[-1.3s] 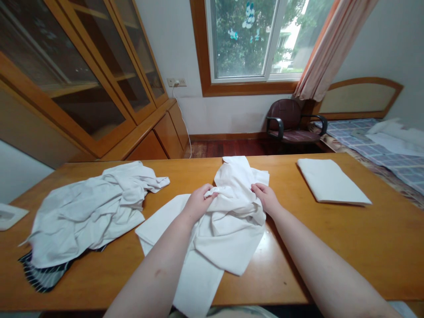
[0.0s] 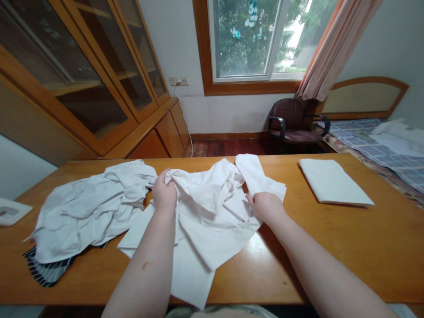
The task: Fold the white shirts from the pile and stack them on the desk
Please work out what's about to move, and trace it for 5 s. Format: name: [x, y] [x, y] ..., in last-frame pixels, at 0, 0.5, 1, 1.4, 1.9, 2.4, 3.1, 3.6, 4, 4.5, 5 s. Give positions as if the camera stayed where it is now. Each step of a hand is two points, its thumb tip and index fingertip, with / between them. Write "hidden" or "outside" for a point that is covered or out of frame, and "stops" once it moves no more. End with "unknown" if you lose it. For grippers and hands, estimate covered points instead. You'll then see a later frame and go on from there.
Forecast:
white button-up shirt: [202, 216] [205, 216] [205, 218] [208, 218] [209, 219] [210, 219] [214, 223] [214, 223] [210, 230] [211, 224] [203, 222]
left hand: [169, 180]/[171, 169] [190, 191]/[199, 177] [193, 188]/[187, 182] [191, 187]/[187, 184] [200, 193]/[197, 183] [198, 181]/[202, 183] [225, 206]/[228, 193] [221, 198]/[223, 191] [230, 208]/[237, 198] [205, 189]/[209, 185] [138, 180]/[134, 180]
right hand: [248, 197]/[256, 204] [238, 204]/[238, 196] [248, 194]/[251, 194] [255, 192]/[260, 189] [251, 194]/[249, 184] [251, 194]/[251, 187] [262, 186]/[266, 172] [268, 188]/[261, 180] [243, 213]/[233, 209] [252, 189]/[256, 178] [253, 190]/[257, 190]

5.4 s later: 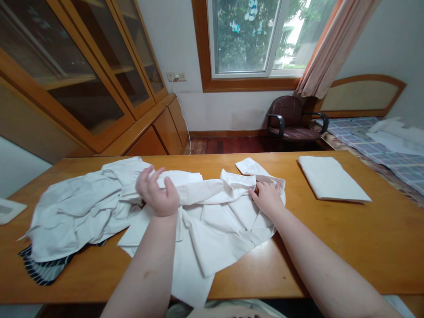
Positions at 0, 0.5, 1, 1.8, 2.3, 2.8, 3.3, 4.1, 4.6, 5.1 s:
white button-up shirt: [204, 219] [204, 220] [204, 220] [203, 219] [203, 219] [200, 218] [198, 210] [204, 213] [209, 213] [214, 213]
left hand: [172, 180]/[166, 170] [205, 188]/[206, 187] [199, 186]/[205, 183] [193, 184]/[198, 182] [186, 183]/[192, 179] [168, 175]/[170, 173] [160, 175]/[159, 172] [208, 195]/[203, 178] [215, 195]/[211, 179] [209, 204]/[200, 188]
right hand: [250, 190]/[254, 191] [247, 194]/[246, 184] [244, 197]/[243, 189] [249, 187]/[249, 185] [253, 185]/[250, 184] [242, 207]/[246, 205] [273, 174]/[274, 181] [271, 177]/[271, 174] [238, 201]/[243, 196] [245, 199]/[250, 183]

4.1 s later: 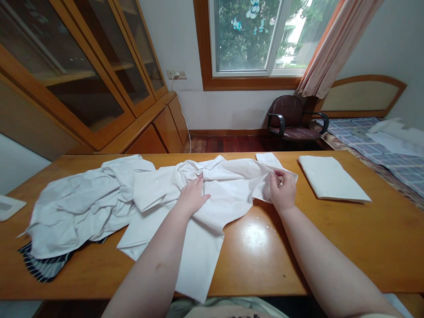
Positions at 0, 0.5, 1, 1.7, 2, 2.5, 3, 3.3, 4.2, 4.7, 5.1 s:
white button-up shirt: [204, 212] [210, 212] [214, 212] [229, 204] [234, 209] [230, 214] [227, 216] stops
left hand: [208, 194]/[204, 177] [215, 194]/[211, 178] [210, 203]/[201, 187] [240, 214]/[219, 195] [242, 222]/[225, 199] [210, 198]/[198, 182] unknown
right hand: [272, 176]/[272, 173] [238, 200]/[244, 195] [245, 198]/[250, 183] [245, 192]/[245, 182] [242, 198]/[246, 183] [241, 202]/[246, 183] [242, 204]/[245, 183] [242, 204]/[245, 183] [245, 204]/[246, 182] unknown

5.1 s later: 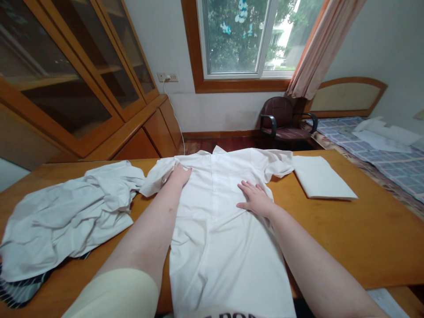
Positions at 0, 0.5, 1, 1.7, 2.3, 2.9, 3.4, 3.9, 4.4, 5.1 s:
white button-up shirt: [219, 221] [219, 221] [218, 219] [224, 220] [225, 217] [223, 217] [218, 220] [218, 223] [220, 223] [224, 231]
left hand: [190, 168]/[180, 165] [194, 172]/[188, 161] [191, 167]/[185, 160] [212, 189]/[213, 179] [219, 193]/[217, 179] [211, 224]/[216, 205] [173, 251]/[159, 264] [196, 210]/[195, 201] unknown

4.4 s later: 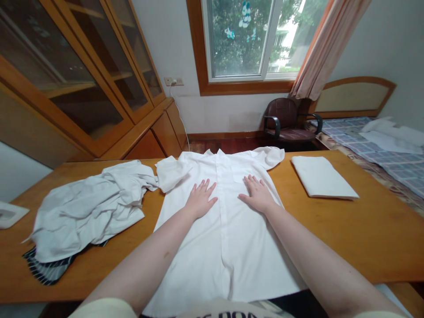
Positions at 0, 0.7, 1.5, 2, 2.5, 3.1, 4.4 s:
white button-up shirt: [224, 219] [227, 226] [226, 229] [227, 228] [226, 224] stops
right hand: [239, 195]/[245, 178] [243, 206]/[248, 189] [247, 220]/[252, 200] [240, 203]/[249, 203] [239, 186]/[244, 174] [238, 191]/[244, 178] [287, 172]/[288, 171]

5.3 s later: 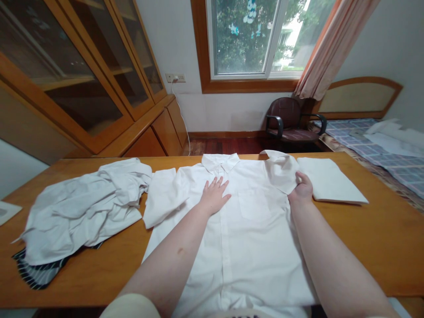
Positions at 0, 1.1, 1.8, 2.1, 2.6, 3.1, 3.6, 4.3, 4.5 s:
right hand: [297, 171]/[293, 165] [246, 208]/[241, 194] [243, 209]/[240, 198] [242, 211]/[241, 204] [271, 174]/[264, 176] [255, 188]/[250, 180] unknown

